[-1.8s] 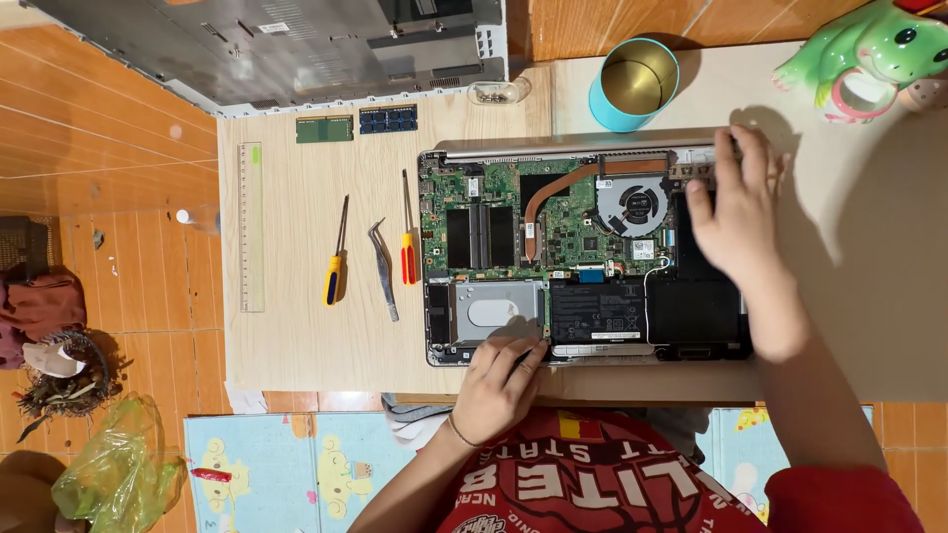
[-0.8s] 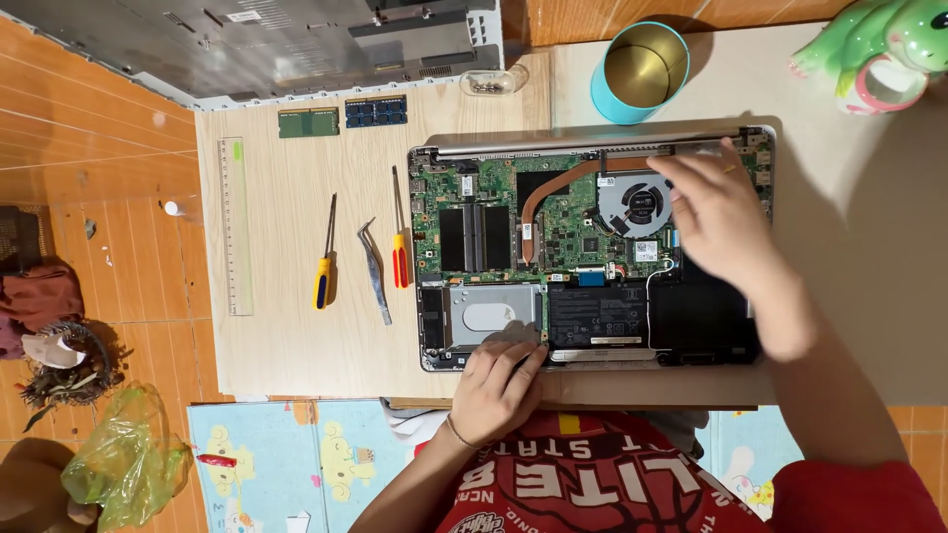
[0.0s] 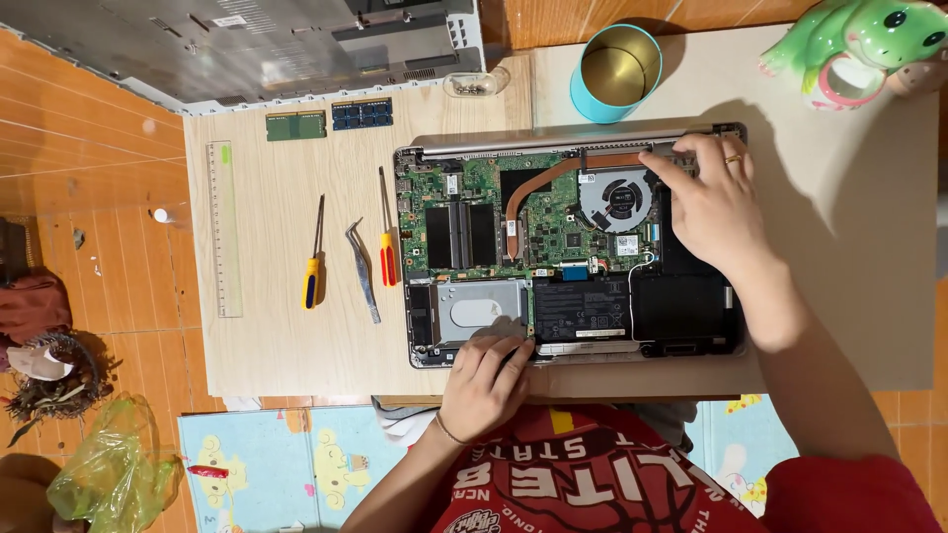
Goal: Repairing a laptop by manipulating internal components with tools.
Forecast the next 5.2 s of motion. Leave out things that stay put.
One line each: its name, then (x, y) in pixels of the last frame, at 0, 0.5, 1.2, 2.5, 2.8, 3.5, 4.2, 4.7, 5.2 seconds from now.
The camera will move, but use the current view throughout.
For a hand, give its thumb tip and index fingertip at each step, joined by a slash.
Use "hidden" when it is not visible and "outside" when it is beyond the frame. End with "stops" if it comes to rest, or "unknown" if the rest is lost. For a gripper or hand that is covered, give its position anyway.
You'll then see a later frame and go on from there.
green RAM module: (296, 126) (296, 126) (296, 126) (509, 206) (520, 206) (524, 211) (489, 232) (478, 242) (499, 233)
left hand: (520, 373)/(528, 340) (524, 372)/(530, 336) (404, 253)/(412, 240) (499, 250)/(516, 236) (486, 221)/(493, 203) (468, 230)/(474, 214) (438, 240)/(440, 229) (445, 252)/(447, 225) (467, 249)/(464, 218)
right hand: (682, 193)/(645, 160) (628, 195)/(636, 156) (599, 256)/(624, 197) (538, 192)/(527, 189) (547, 190)/(536, 179) (540, 207)/(536, 183) (496, 226)/(498, 194) (505, 230)/(504, 200) (514, 236)/(515, 224)

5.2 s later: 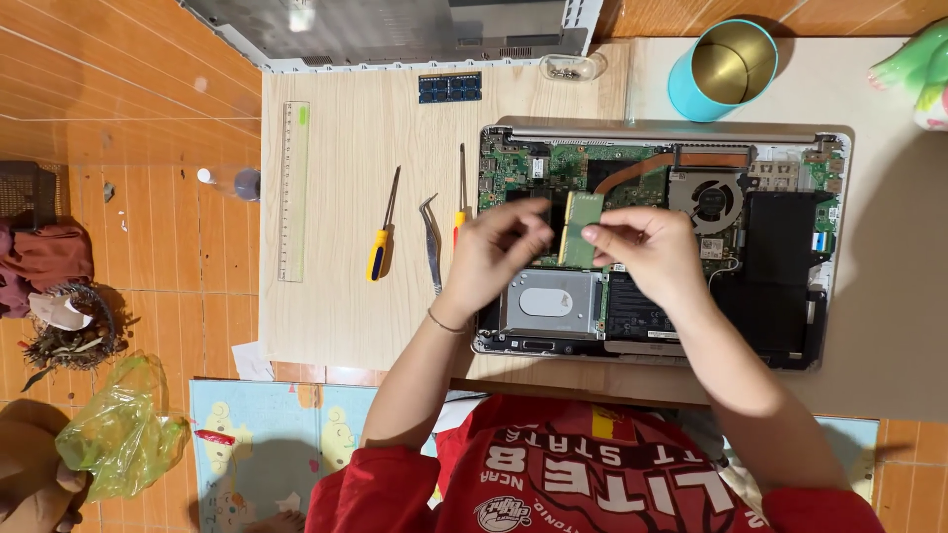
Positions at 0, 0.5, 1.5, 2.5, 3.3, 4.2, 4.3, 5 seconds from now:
green RAM module: (581, 230) (565, 222) stops
left hand: (549, 241)/(551, 209) (496, 196)/(497, 185) (505, 194)/(505, 184) (517, 197)/(521, 188) (518, 199)/(520, 192) (532, 282)/(553, 252) (533, 279)/(554, 243) (412, 233)/(397, 217)
right hand: (590, 235)/(590, 222) (570, 221)/(578, 208) (567, 217)/(581, 220) (560, 214)/(582, 222) (559, 233)/(614, 232) (569, 234)/(565, 221) (570, 236)/(565, 222) (569, 243)/(558, 226)

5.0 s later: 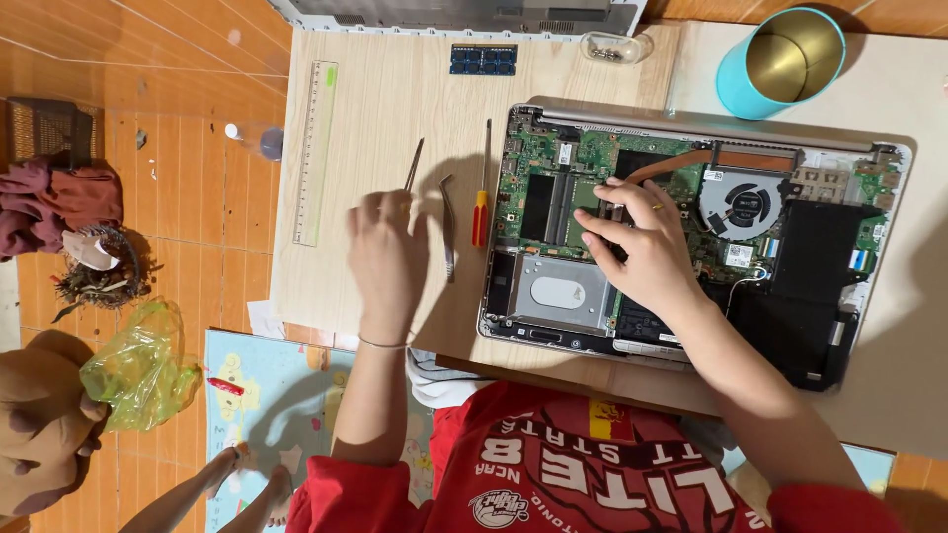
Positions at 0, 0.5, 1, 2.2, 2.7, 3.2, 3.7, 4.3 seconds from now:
yellow and black screwdriver: (406, 195) hidden hidden (641, 178) (522, 173) hidden hidden hidden
left hand: (426, 216)/(411, 199) (456, 232)/(460, 215) (512, 251)/(527, 237) (596, 183)/(594, 185) (507, 184)/(522, 159) (524, 202)/(539, 181) (618, 183)/(619, 169) (524, 197)/(535, 189)

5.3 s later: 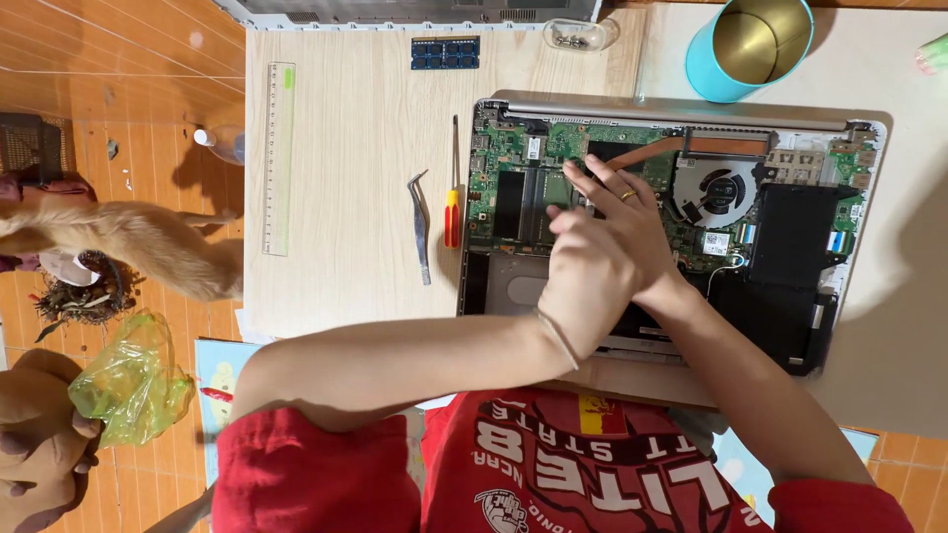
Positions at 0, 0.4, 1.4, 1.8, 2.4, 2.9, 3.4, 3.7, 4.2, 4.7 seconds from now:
dark blue RAM module: (444, 53) (444, 53) (444, 53) (444, 53) (444, 56) (441, 94) (501, 203) stops
yellow and black screwdriver: hidden hidden (424, 232) (347, 222) hidden hidden (370, 181) stops
left hand: (575, 250)/(565, 226) (544, 242)/(537, 229) (417, 253)/(423, 241) (360, 227)/(344, 213) (445, 88)/(454, 46) (425, 82)/(426, 55) (488, 195)/(485, 162) (495, 193)/(493, 160) (501, 200)/(495, 161) (500, 199)/(492, 163)
right hand: (564, 240)/(556, 218) (560, 243)/(556, 221) (551, 244)/(554, 216) (553, 244)/(560, 215) (547, 177)/(558, 154) (551, 178)/(554, 162) (531, 229)/(531, 171) stops

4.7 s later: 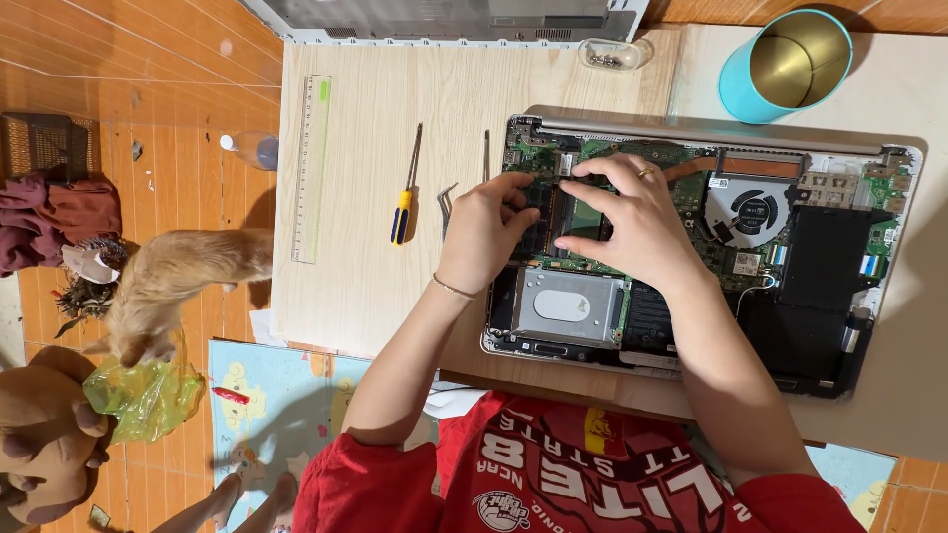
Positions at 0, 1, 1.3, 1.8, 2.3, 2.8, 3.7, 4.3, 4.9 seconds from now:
left hand: (534, 215)/(528, 178) (537, 214)/(533, 180) (533, 216)/(532, 180) (532, 217)/(528, 181) (533, 216)/(527, 182) (525, 250)/(535, 206) (490, 224)/(495, 195) (549, 310)/(529, 264) (554, 319)/(522, 273)
right hand: (562, 247)/(564, 188) (562, 248)/(565, 189) (562, 247)/(565, 190) (563, 248)/(567, 192) (562, 247)/(556, 199) (548, 243)/(558, 199) (563, 234)/(574, 187) (869, 308)/(874, 297) (859, 301)/(875, 286)

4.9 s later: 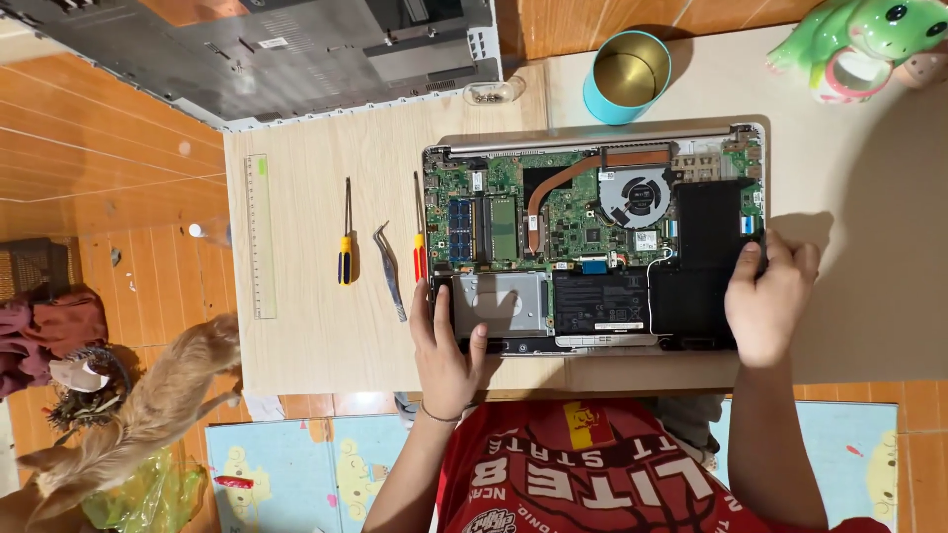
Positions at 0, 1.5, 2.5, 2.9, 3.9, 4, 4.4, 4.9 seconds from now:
yellow and black screwdriver: (345, 238) (346, 232) (351, 253) (355, 253) (362, 247) stops
red and yellow screwdriver: (419, 235) (419, 235) (419, 235) (419, 235) (385, 269) (409, 276) (585, 332) (599, 310)
turquoise tin with gold interior: (628, 77) (635, 74) (705, 206) (792, 173) (731, 194) (721, 198) (710, 197) (705, 199)
left hand: (482, 325)/(442, 288) (346, 257)/(334, 236) (375, 263)/(359, 258) (394, 284)/(401, 254) (364, 265)/(378, 257) (418, 282)/(414, 263) (577, 338)/(571, 320) (596, 323)/(584, 307)
right hand: (753, 252)/(763, 237) (609, 110)/(684, 2) (666, 250)/(783, 145) (733, 220)/(887, 146) (685, 231)/(803, 145) (678, 234)/(787, 151) (671, 233)/(766, 148) (667, 236)/(759, 148)

